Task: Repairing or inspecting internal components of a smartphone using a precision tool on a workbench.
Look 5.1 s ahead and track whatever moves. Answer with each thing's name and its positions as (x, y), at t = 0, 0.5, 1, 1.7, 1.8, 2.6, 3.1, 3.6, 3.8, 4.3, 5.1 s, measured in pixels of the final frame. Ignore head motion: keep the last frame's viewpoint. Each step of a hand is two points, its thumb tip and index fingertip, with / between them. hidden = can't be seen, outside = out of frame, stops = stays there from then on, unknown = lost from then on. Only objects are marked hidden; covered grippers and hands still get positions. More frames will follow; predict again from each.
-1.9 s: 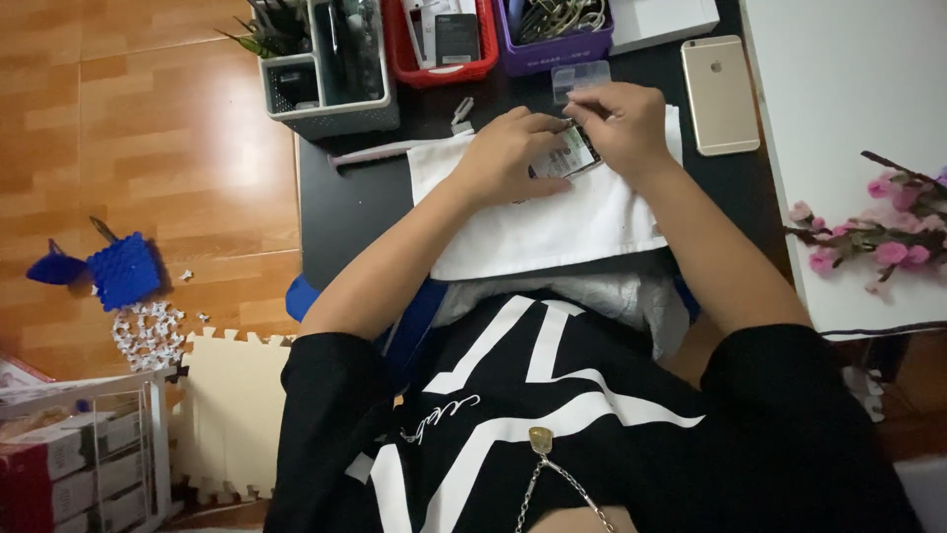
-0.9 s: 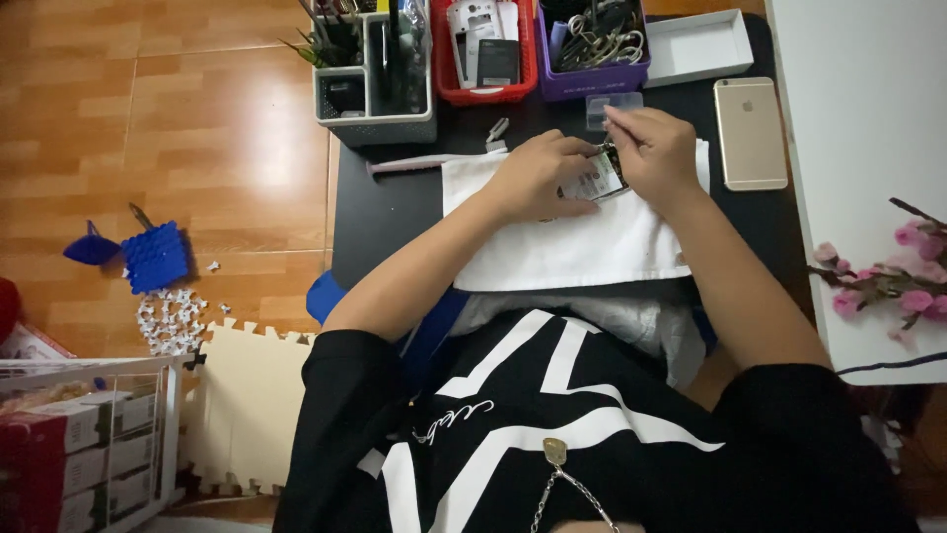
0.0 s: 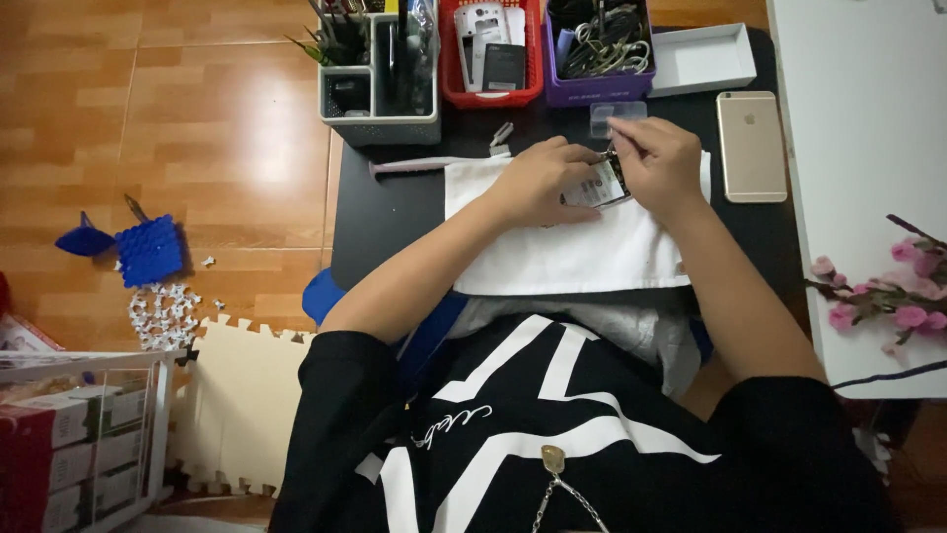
right hand: (615, 129)/(606, 121) (612, 128)/(606, 125) (605, 131)/(607, 133) (602, 131)/(611, 138) (604, 131)/(613, 137) (612, 132)/(617, 138) (610, 131)/(618, 140) (604, 135)/(614, 142) stops

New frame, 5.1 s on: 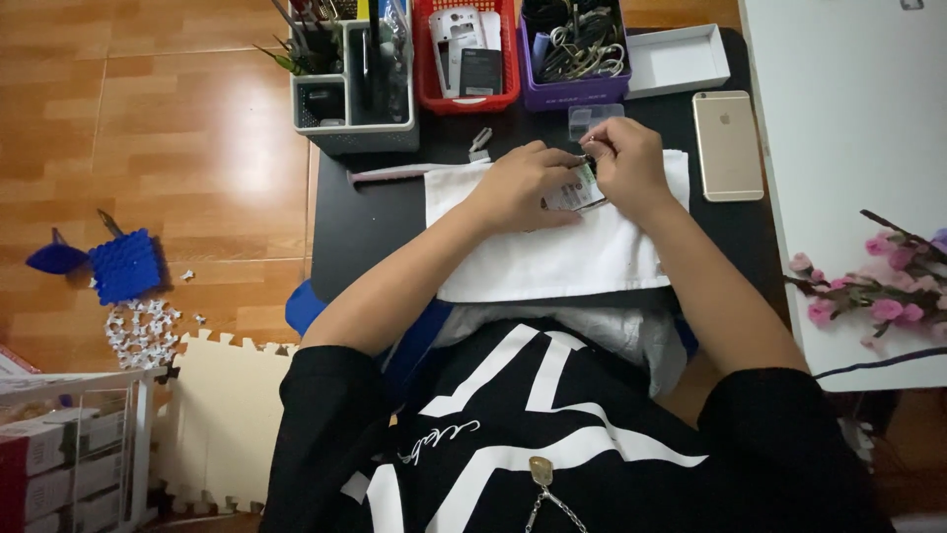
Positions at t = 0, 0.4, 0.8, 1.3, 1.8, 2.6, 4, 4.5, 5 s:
small metal precision screwdriver: (586, 144) (585, 146) (586, 146) (584, 145) (588, 138) (579, 151) (593, 147) (626, 140) (631, 137)
right hand: (582, 138)/(586, 145) (583, 139)/(591, 146) (583, 138)/(587, 146) (583, 133)/(584, 147) (589, 137)/(589, 143) (614, 158)/(598, 156) (594, 146)/(616, 169) (633, 135)/(622, 155) (635, 132)/(626, 141)

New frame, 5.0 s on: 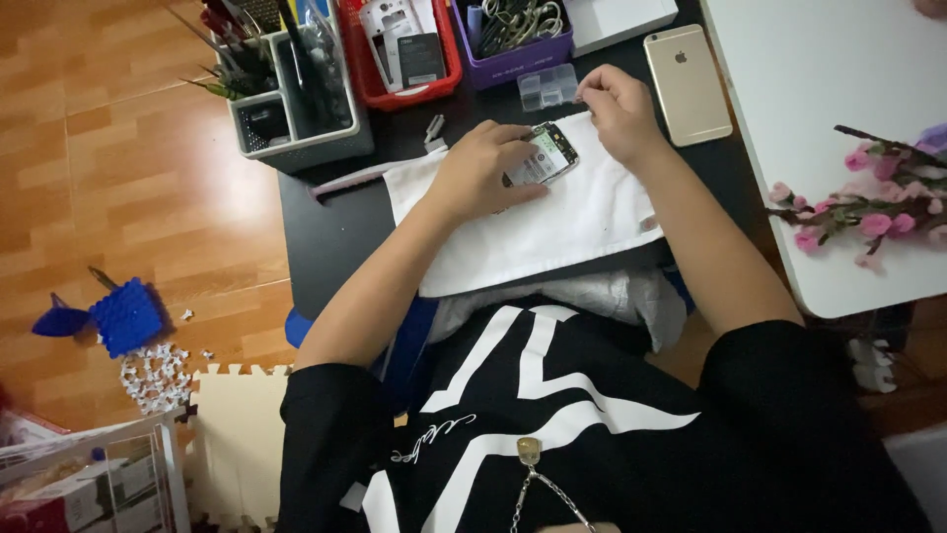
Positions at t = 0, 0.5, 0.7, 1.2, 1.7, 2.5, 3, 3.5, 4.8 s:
small metal precision screwdriver: (583, 98) (591, 87) (585, 91) (555, 115) (553, 114) (549, 113) (536, 115) (538, 109) (540, 122)
right hand: (587, 91)/(579, 103) (583, 91)/(574, 88) (586, 72)/(576, 90) (548, 103)/(548, 123) (544, 91)/(548, 114) (548, 102)/(566, 116) (533, 100)/(563, 118) (561, 110)/(559, 119) (541, 112)/(563, 127)

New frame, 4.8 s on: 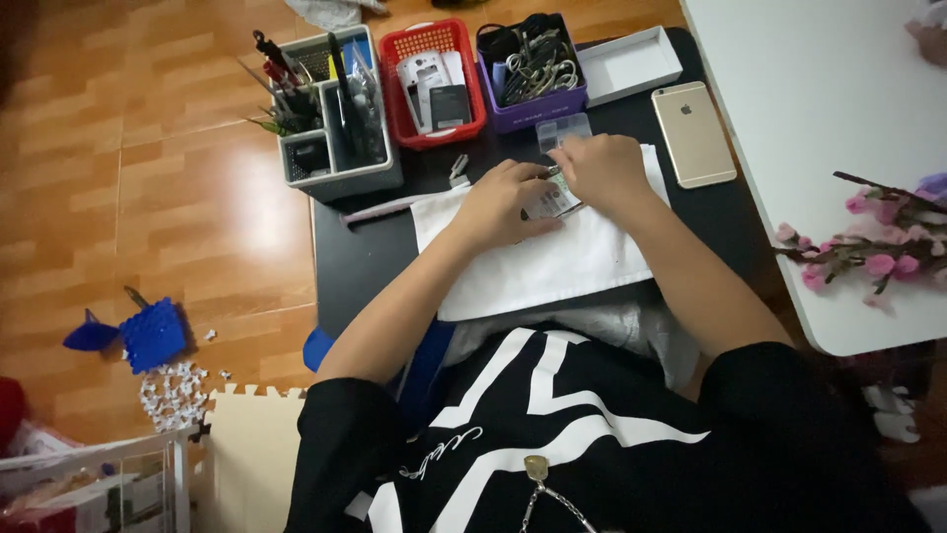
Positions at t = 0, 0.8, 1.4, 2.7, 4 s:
small metal precision screwdriver: (556, 160) (568, 137) (579, 137) (565, 153) (561, 155)
right hand: (558, 151)/(577, 165) (557, 136)/(568, 137) (575, 116)/(571, 136) (560, 141)/(568, 155) (560, 145)/(575, 158)

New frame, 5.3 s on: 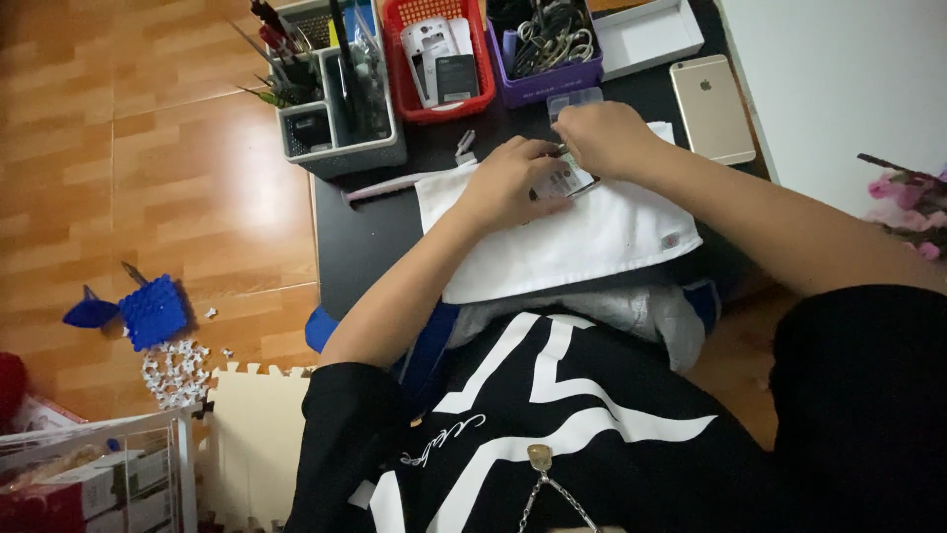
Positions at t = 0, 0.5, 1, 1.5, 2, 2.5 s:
right hand: (562, 135)/(572, 140) (574, 134)/(589, 144) (562, 127)/(586, 129) (584, 136)/(591, 134) (597, 142)/(576, 128) (572, 138)/(575, 125)

